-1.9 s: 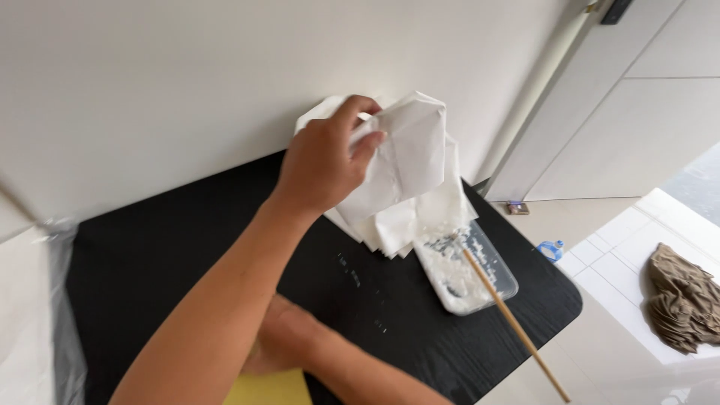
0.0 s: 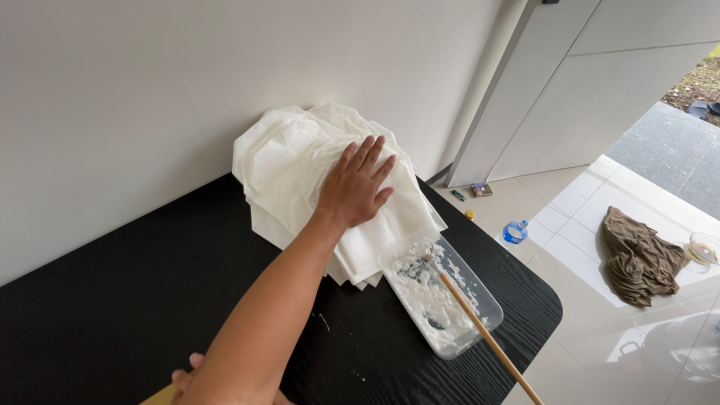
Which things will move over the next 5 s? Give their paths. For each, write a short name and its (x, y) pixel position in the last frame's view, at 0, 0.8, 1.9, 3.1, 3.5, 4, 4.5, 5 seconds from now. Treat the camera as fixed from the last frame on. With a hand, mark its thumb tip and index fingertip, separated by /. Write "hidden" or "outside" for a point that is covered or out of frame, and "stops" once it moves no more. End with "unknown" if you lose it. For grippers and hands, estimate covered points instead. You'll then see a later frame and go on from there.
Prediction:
yellow cardboard folding template: (161, 397) outside outside outside outside (262, 392) (272, 383) (276, 369)
left hand: (392, 189)/(394, 160) outside outside outside outside outside outside outside
right hand: outside outside/(224, 378) outside/(238, 378) (229, 389)/(250, 363) (236, 390)/(254, 389) (231, 396)/(239, 384) (233, 386)/(247, 379) (249, 365)/(259, 361)

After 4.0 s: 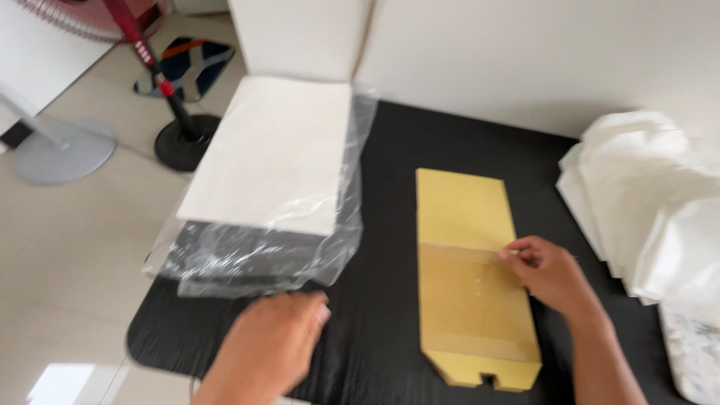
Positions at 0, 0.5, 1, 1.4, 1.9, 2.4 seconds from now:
left hand: (321, 315)/(319, 310) (287, 236)/(291, 208) (259, 215)/(274, 218) (267, 220)/(276, 229) (280, 235)/(283, 219) (282, 212)/(270, 228)

